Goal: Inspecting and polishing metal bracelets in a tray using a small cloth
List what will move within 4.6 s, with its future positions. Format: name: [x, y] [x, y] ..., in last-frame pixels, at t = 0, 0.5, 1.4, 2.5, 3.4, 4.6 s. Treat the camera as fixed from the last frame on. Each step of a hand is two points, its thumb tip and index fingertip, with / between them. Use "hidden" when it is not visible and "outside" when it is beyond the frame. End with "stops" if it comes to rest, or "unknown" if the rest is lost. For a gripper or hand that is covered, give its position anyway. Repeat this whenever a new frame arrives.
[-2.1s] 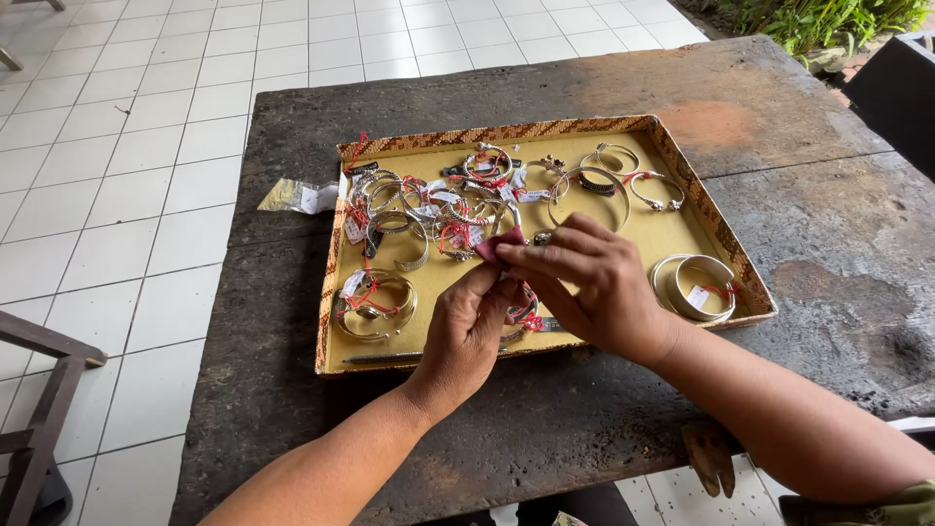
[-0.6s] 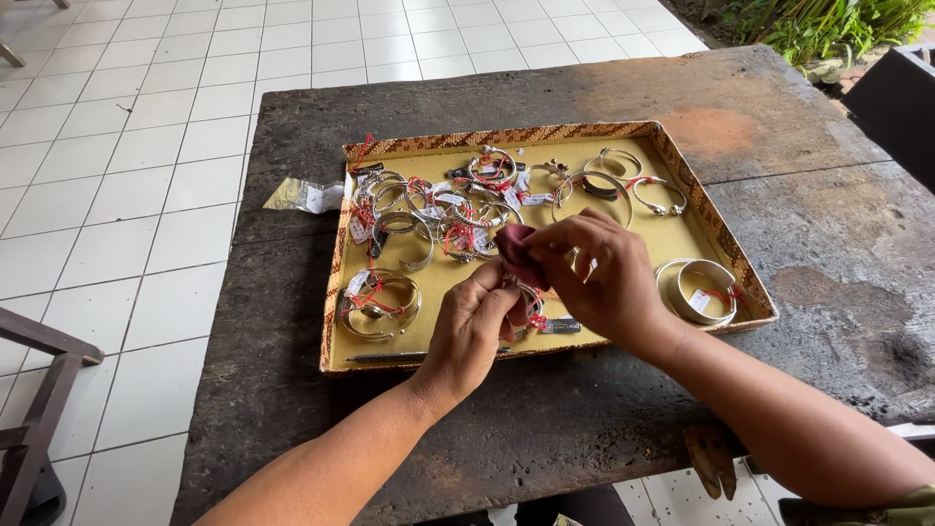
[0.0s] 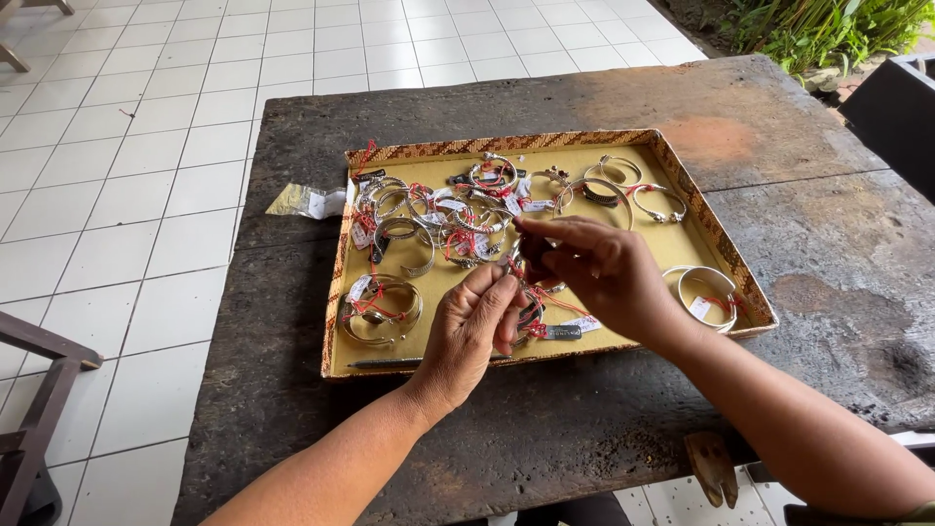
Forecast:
small maroon polishing cloth: [533, 251] [537, 243] [552, 226] hidden [520, 304] [515, 484]
smooth silver bangle with tags: [514, 260] [547, 265] [535, 255] [542, 285] [482, 256] [512, 415]
left hand: [511, 281]/[527, 305] [538, 296]/[553, 321] [512, 276]/[530, 280] [529, 294]/[549, 318] [435, 240]/[480, 214] [507, 422]/[508, 346]
right hand: [539, 259]/[516, 227] [545, 242]/[534, 228] [566, 227]/[553, 209] [552, 248]/[525, 241] [523, 307]/[518, 289] [512, 497]/[505, 464]

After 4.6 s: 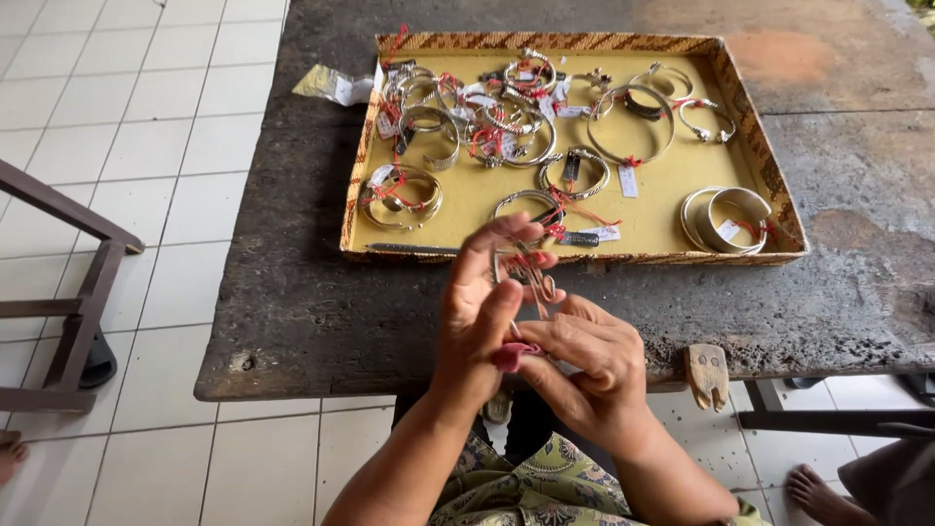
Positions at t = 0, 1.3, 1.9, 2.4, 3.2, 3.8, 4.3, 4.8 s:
small maroon polishing cloth: [513, 354] [546, 174] [555, 155] [547, 165] [540, 151] [551, 159] [549, 142] [553, 175]
smooth silver bangle with tags: [519, 289] [538, 84] [520, 132] [535, 161] [531, 157] [539, 170] [544, 182] [537, 161]
left hand: [513, 287]/[523, 227] [571, 112]/[552, 34] [476, 90]/[513, 80] [539, 138]/[551, 96] [539, 139]/[539, 85] [562, 180]/[553, 110] [547, 144]/[571, 130] [567, 180]/[559, 96]
right hand: [509, 363]/[506, 336] [541, 166]/[541, 172] [554, 157]/[550, 171] [532, 172]/[552, 153] [534, 149]/[555, 142] [545, 170]/[568, 159] [559, 140]/[572, 133] [539, 169]/[564, 167]

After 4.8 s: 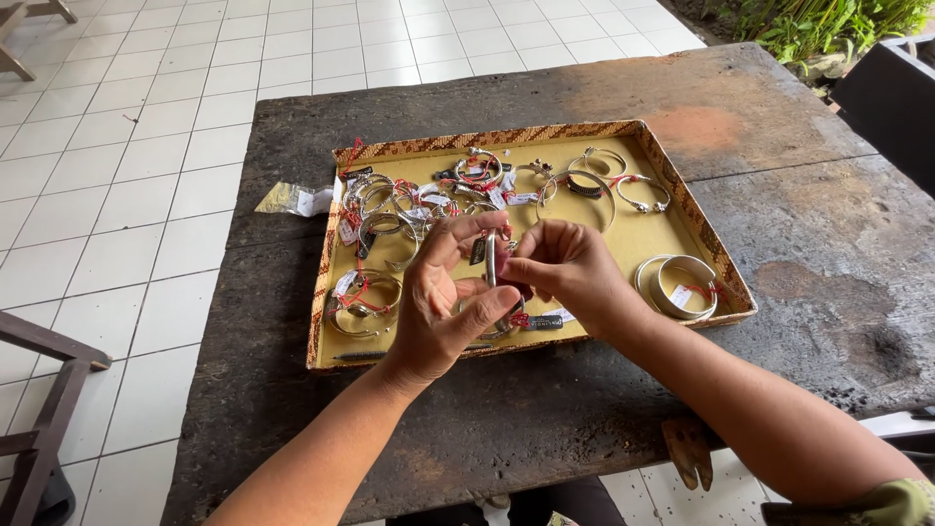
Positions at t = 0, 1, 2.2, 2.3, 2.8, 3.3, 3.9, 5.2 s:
small maroon polishing cloth: [511, 275] [502, 259] [515, 256] [523, 239] [520, 229] [509, 248] [510, 243] [510, 235]
smooth silver bangle with tags: [492, 270] [490, 278] [508, 294] [512, 277] [519, 288] [520, 279] stops
left hand: [518, 298]/[501, 216] [483, 263]/[499, 212] [478, 240]/[561, 291] [506, 251]/[549, 282] [542, 304]/[536, 309] [502, 287]/[511, 288] [508, 281]/[511, 283] [519, 303]/[519, 301]
right hand: [497, 271]/[520, 266] [510, 261]/[516, 252] [519, 242]/[511, 236] [513, 237]/[514, 231] [529, 229]/[514, 233] [498, 248]/[499, 239] [495, 237]/[497, 232] [527, 225]/[520, 223]

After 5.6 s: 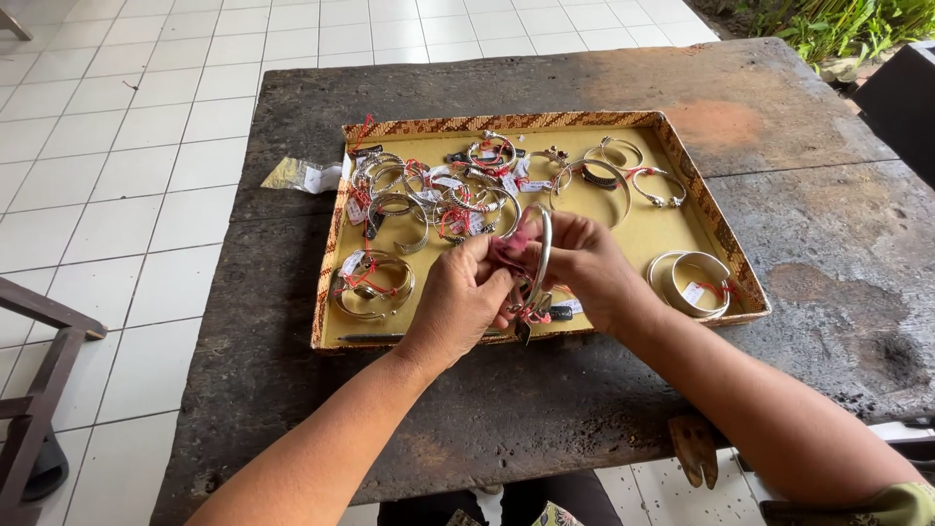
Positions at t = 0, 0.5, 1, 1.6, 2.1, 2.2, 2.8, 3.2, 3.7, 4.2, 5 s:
small maroon polishing cloth: [516, 245] [542, 213] [532, 215] [535, 213] [529, 225] [529, 226] [532, 230] [554, 208] [731, 239] [673, 190] [579, 175]
smooth silver bangle with tags: [533, 260] [553, 250] [536, 263] [539, 264] [523, 267] [525, 270] [520, 258] [565, 244] [712, 265] stops
large patterned silver bangle: [590, 193] [590, 193] [590, 193] [590, 193] [590, 193] [590, 193] [590, 193] [590, 193] [590, 193] [590, 193] [555, 216]
left hand: [516, 267]/[519, 266] [536, 285]/[533, 283] [539, 277]/[536, 290] [539, 279]/[536, 289] [544, 285]/[535, 290] [544, 287]/[535, 292] [538, 279]/[534, 287] [538, 259]/[541, 259] [435, 194]/[441, 192] [388, 171]/[393, 171] [504, 228]/[520, 218]
right hand: [506, 250]/[516, 245] [546, 205]/[557, 198] [550, 217]/[553, 207] [553, 216]/[555, 206] [549, 222]/[549, 216] [550, 222]/[549, 215] [518, 219]/[524, 229] [548, 212]/[544, 204] [728, 238]/[735, 232] [671, 181]/[664, 168] [579, 160]/[569, 161]

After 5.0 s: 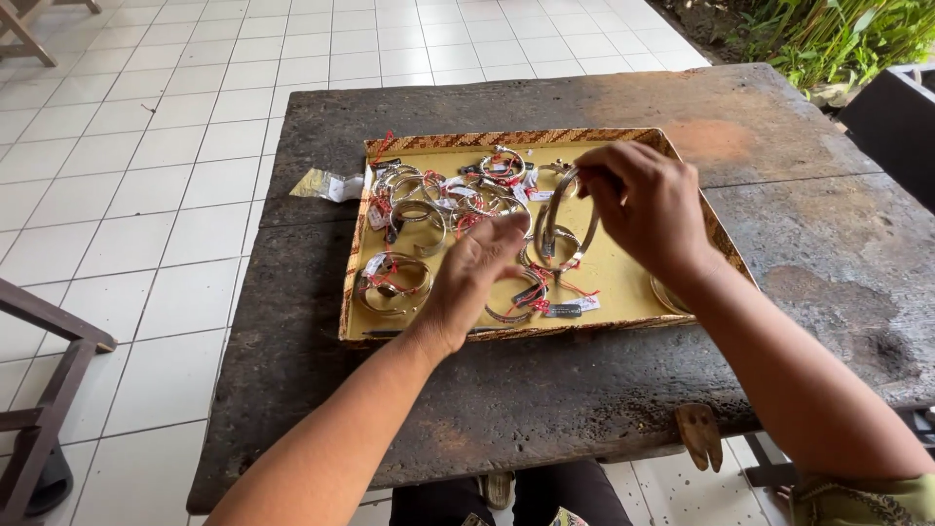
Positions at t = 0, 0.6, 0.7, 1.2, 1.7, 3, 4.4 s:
small maroon polishing cloth: [587, 183] [610, 219] [595, 243] [546, 287] [596, 250] [595, 266] [561, 294]
large patterned silver bangle: [567, 219] [555, 210] [554, 208] [517, 229] [533, 194] [560, 218] [521, 241]
left hand: [523, 227]/[534, 221] [534, 242]/[556, 220] [531, 241]/[561, 220] [499, 216]/[480, 191] [554, 234]/[561, 230] [538, 239]/[535, 240] [554, 262]/[539, 192]
right hand: [588, 170]/[579, 170] [604, 207]/[592, 203] [588, 238]/[575, 233] [543, 288]/[544, 275] [581, 241]/[573, 227] [578, 254]/[575, 253] [548, 296]/[548, 299]

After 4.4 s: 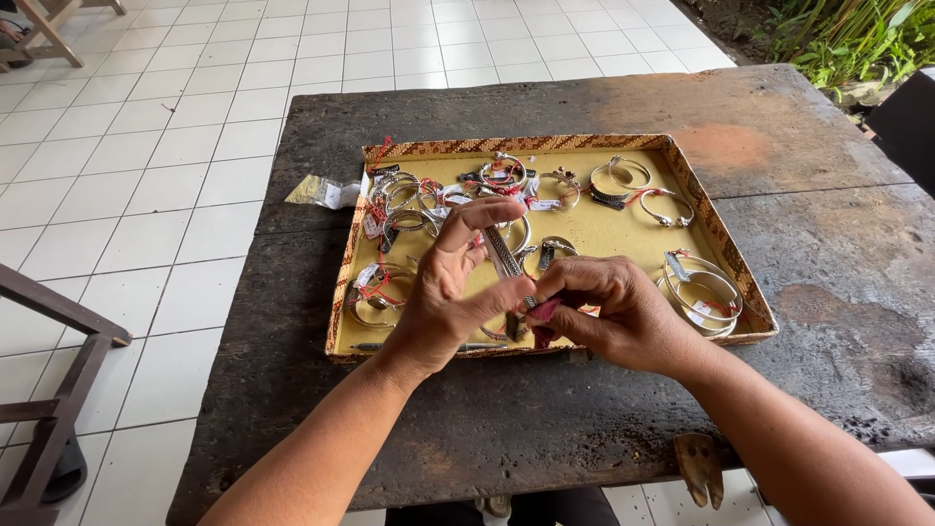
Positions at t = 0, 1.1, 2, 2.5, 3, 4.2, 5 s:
small maroon polishing cloth: [542, 319] [541, 308] [536, 308] [612, 214] [558, 230] [515, 252] [533, 252]
large patterned silver bangle: [503, 260] [495, 251] [488, 248] [516, 224] [478, 223] [496, 221] [507, 215]
left hand: [531, 287]/[520, 211] [541, 290]/[492, 206] [540, 281]/[472, 197] [500, 246]/[523, 252] [502, 249]/[515, 247] [531, 252]/[549, 268] [527, 259]/[538, 284]
right hand: [529, 321]/[528, 323] [528, 305]/[524, 303] [524, 291]/[520, 285] [598, 201]/[593, 187] [557, 215]/[549, 204] [509, 256]/[513, 263] [534, 231]/[527, 226]

